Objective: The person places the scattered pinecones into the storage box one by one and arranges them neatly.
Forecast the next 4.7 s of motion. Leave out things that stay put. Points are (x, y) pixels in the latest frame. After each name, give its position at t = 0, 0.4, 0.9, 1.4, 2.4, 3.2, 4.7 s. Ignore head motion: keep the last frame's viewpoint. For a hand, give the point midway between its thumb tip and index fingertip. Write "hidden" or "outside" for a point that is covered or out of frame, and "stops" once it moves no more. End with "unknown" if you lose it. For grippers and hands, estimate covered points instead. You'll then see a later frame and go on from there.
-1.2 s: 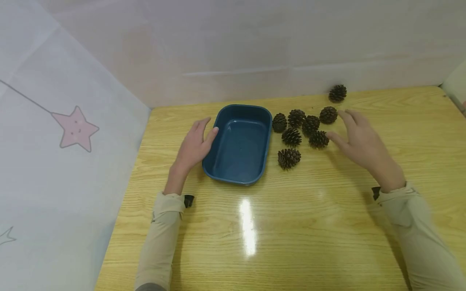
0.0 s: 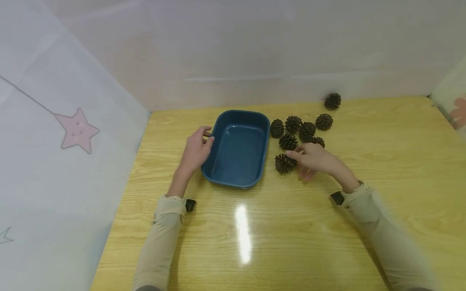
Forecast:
brown pinecone: (285, 163) (281, 164) (280, 163) (281, 153) (271, 138) (265, 132) (262, 128)
right hand: (283, 153) (274, 157) (270, 154) (271, 148) (261, 133) (255, 127) (256, 125)

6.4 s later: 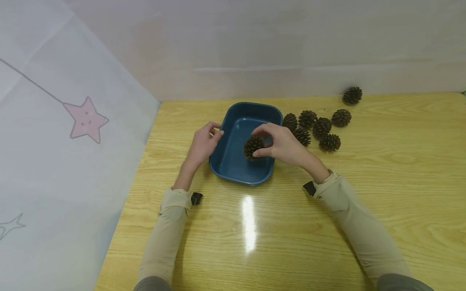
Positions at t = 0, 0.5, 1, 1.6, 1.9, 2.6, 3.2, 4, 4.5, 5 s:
brown pinecone: (254, 148) (252, 155) (254, 161) (256, 167) stops
brown pinecone: (303, 137) (303, 137) (303, 137) (303, 137) (303, 137) (300, 136) (295, 143) (293, 146) (294, 146) (296, 143)
right hand: (247, 146) (244, 154) (243, 162) (261, 136) (290, 129) (296, 134) (288, 141) (284, 145) (286, 144) (288, 140)

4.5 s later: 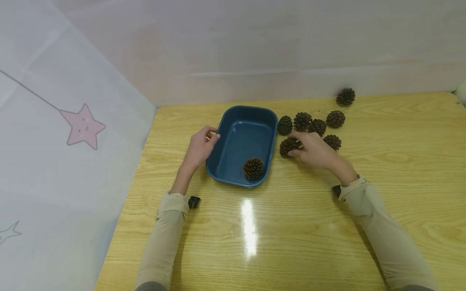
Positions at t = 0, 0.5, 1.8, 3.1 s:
brown pinecone: (290, 147) (291, 144) (298, 132) (300, 125)
right hand: (282, 145) (283, 141) (288, 131) (293, 121)

